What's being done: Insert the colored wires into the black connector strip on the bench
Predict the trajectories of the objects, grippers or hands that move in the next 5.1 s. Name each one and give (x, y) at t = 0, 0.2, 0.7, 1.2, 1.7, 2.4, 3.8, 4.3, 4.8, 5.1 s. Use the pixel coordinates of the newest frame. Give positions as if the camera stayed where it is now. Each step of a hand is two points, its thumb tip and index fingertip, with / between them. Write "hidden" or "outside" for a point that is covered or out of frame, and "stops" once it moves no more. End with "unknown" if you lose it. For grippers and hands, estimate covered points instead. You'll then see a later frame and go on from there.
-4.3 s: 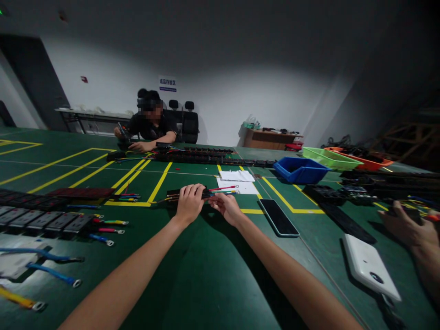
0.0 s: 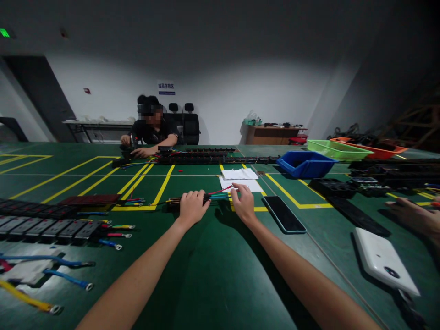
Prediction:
right hand: (233, 189)/(231, 184) (229, 194)/(228, 180) (229, 193)/(229, 187) (227, 193)/(228, 188) (230, 192)/(229, 186) (230, 192)/(228, 186) (228, 193)/(227, 183) (228, 192)/(228, 195) (231, 192)/(225, 183) (229, 191)/(228, 184)

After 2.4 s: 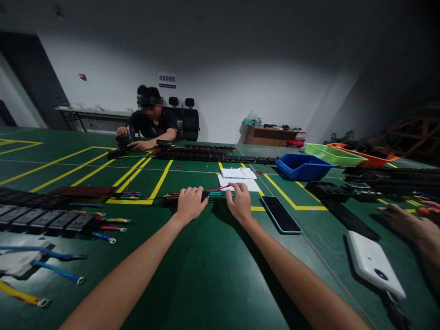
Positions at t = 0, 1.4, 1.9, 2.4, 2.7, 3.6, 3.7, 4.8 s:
right hand: (229, 190)/(227, 184) (227, 191)/(227, 181) (226, 190)/(227, 193) (230, 190)/(224, 181) (228, 189)/(227, 182) (225, 190)/(226, 188) (227, 190)/(226, 184) (223, 198)/(225, 187)

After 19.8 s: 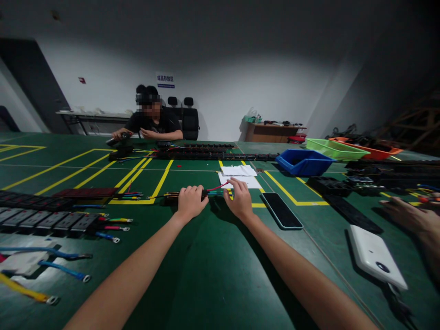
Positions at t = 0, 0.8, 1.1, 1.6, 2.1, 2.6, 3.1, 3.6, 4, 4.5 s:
right hand: (227, 189)/(226, 181) (224, 190)/(226, 187) (228, 190)/(227, 182) (229, 188)/(228, 184) (225, 189)/(226, 188) (231, 188)/(231, 181) (232, 185)/(231, 193) (230, 186)/(233, 183) (235, 184)/(236, 186) (234, 184)/(233, 188)

